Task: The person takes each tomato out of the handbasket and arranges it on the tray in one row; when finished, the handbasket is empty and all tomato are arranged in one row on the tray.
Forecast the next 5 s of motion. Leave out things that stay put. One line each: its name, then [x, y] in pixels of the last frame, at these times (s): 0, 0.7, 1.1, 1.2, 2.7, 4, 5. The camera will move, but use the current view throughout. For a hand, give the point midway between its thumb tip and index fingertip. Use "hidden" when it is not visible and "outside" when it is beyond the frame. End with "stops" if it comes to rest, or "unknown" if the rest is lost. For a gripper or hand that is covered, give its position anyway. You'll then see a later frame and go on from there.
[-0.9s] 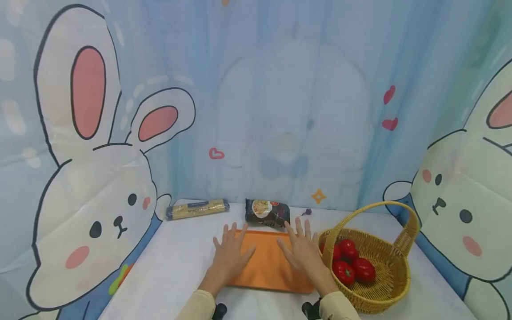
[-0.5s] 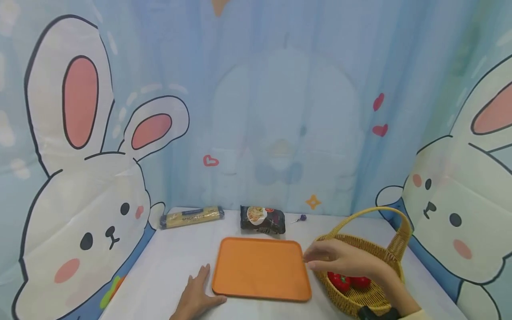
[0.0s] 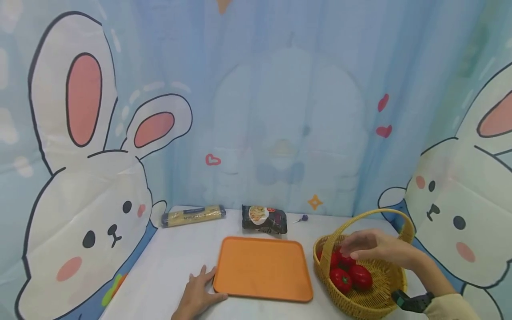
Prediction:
red tomato: [346, 258] [346, 258] [346, 258] [346, 258] [349, 241] [297, 259] [242, 249]

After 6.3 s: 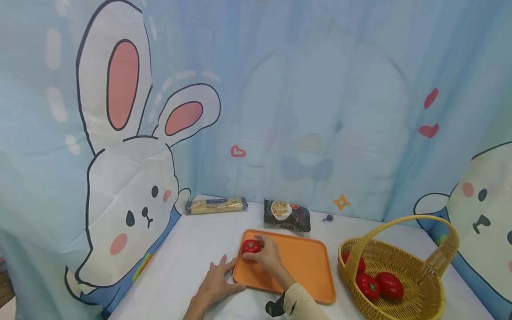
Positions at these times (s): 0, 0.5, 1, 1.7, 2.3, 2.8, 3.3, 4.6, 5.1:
red tomato: [354, 263] [354, 263] [354, 263] [354, 263] [354, 263] [354, 262] hidden [368, 262] [375, 263]
right hand: [263, 241] [273, 232] [317, 265] [386, 248] [368, 251] [363, 259] unknown

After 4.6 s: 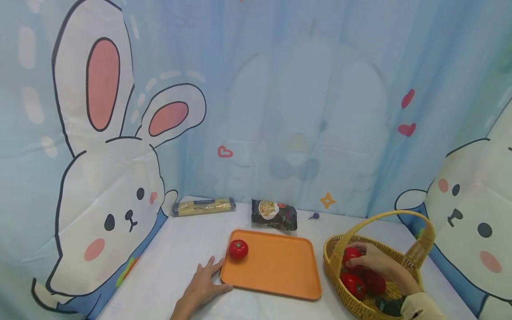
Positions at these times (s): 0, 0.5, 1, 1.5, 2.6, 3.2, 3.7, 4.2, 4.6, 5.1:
red tomato: [352, 257] [358, 257] [365, 266] [362, 288] [286, 261] [271, 258] [266, 254] stops
right hand: [358, 252] [361, 253] [366, 260] [363, 281] [294, 258] [281, 252] [276, 249] stops

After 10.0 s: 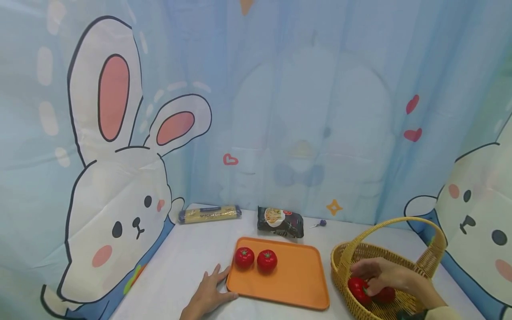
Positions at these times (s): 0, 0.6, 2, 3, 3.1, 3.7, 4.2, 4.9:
red tomato: [359, 289] [359, 284] hidden [357, 276] [357, 274] [358, 272] [360, 268] [363, 267]

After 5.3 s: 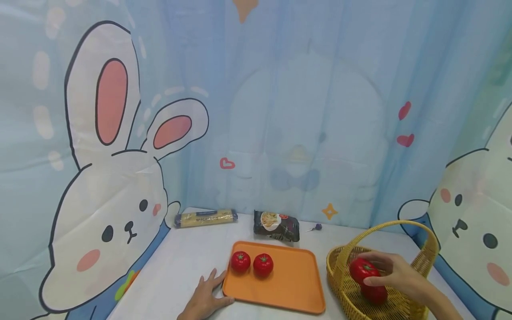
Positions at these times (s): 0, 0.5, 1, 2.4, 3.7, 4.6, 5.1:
red tomato: [365, 272] [371, 279] [365, 283] [307, 258] [288, 267] stops
right hand: [372, 262] [377, 268] [370, 271] [317, 249] [298, 258] [297, 259] [301, 252]

